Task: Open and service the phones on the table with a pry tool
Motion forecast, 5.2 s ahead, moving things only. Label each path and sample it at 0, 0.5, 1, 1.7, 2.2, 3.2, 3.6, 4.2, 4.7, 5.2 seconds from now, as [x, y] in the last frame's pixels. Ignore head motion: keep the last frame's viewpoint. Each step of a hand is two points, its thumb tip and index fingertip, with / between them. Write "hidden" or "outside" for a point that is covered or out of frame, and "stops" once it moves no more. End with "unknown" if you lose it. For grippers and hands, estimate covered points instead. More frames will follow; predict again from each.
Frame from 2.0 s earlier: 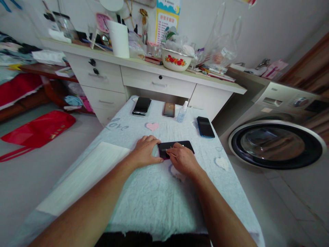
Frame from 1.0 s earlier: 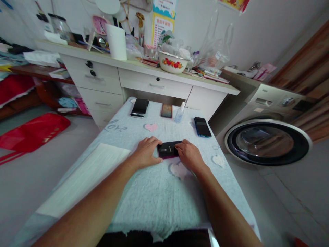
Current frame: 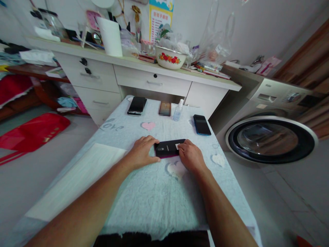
thin pry tool: [178, 147] [167, 149] [167, 149] [177, 152] [180, 150] [182, 147] [182, 147] [181, 147] [181, 147] [184, 146]
right hand: [180, 147]/[178, 151] [171, 153]/[170, 157] [166, 158]/[166, 162] [176, 152]/[174, 157] [180, 150]/[178, 155] [181, 147]/[176, 149] [181, 147]/[176, 148] [181, 147]/[176, 148] [181, 147]/[175, 147] [184, 146]/[179, 147]

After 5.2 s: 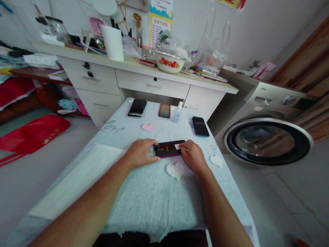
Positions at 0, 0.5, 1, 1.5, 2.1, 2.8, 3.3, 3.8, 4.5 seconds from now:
thin pry tool: [183, 148] [191, 145] [190, 146] [186, 147] [167, 150] [161, 153] [163, 153] [158, 154] [158, 155]
left hand: [158, 158]/[158, 147] [158, 158]/[158, 147] [158, 157]/[157, 146] [157, 159]/[158, 147] [157, 159]/[159, 145] [155, 158]/[160, 142] [155, 157]/[159, 142] [153, 157]/[160, 142] [149, 154]/[159, 142]
right hand: [182, 147]/[178, 148] [190, 145]/[186, 146] [190, 145]/[186, 146] [186, 147]/[183, 150] [171, 153]/[169, 156] [161, 155]/[158, 156] [164, 154]/[161, 156] [159, 157]/[155, 158] [161, 158]/[156, 160]

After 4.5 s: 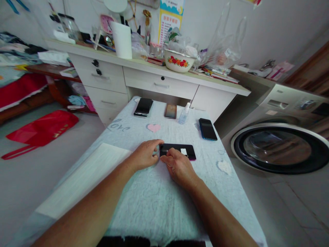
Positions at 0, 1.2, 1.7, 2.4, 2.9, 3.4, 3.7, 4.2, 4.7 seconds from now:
thin pry tool: [164, 158] [169, 156] [171, 154] [171, 155] [172, 158] [182, 161] [183, 162] [172, 162] [183, 159]
left hand: [155, 156]/[165, 144] [161, 158]/[165, 145] stops
right hand: [167, 160]/[161, 162] [169, 160]/[165, 162] [172, 162]/[166, 163] [171, 162]/[167, 164] [173, 162]/[168, 164] [182, 161]/[176, 163] [182, 160]/[177, 163] [172, 163]/[168, 163] [183, 160]/[179, 162]

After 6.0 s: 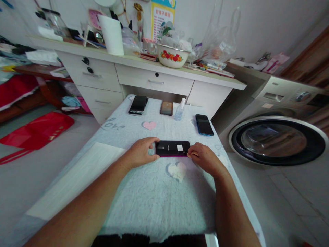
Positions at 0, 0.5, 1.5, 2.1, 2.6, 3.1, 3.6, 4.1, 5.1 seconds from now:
thin pry tool: [193, 154] [192, 152] [188, 152] [186, 150] [185, 149] [183, 149] [176, 150] stops
right hand: [193, 154]/[189, 157] [191, 152]/[187, 155] [188, 152]/[184, 154] [186, 150]/[182, 152] [184, 147]/[183, 151] [183, 148]/[181, 150] [176, 151]/[172, 153] stops

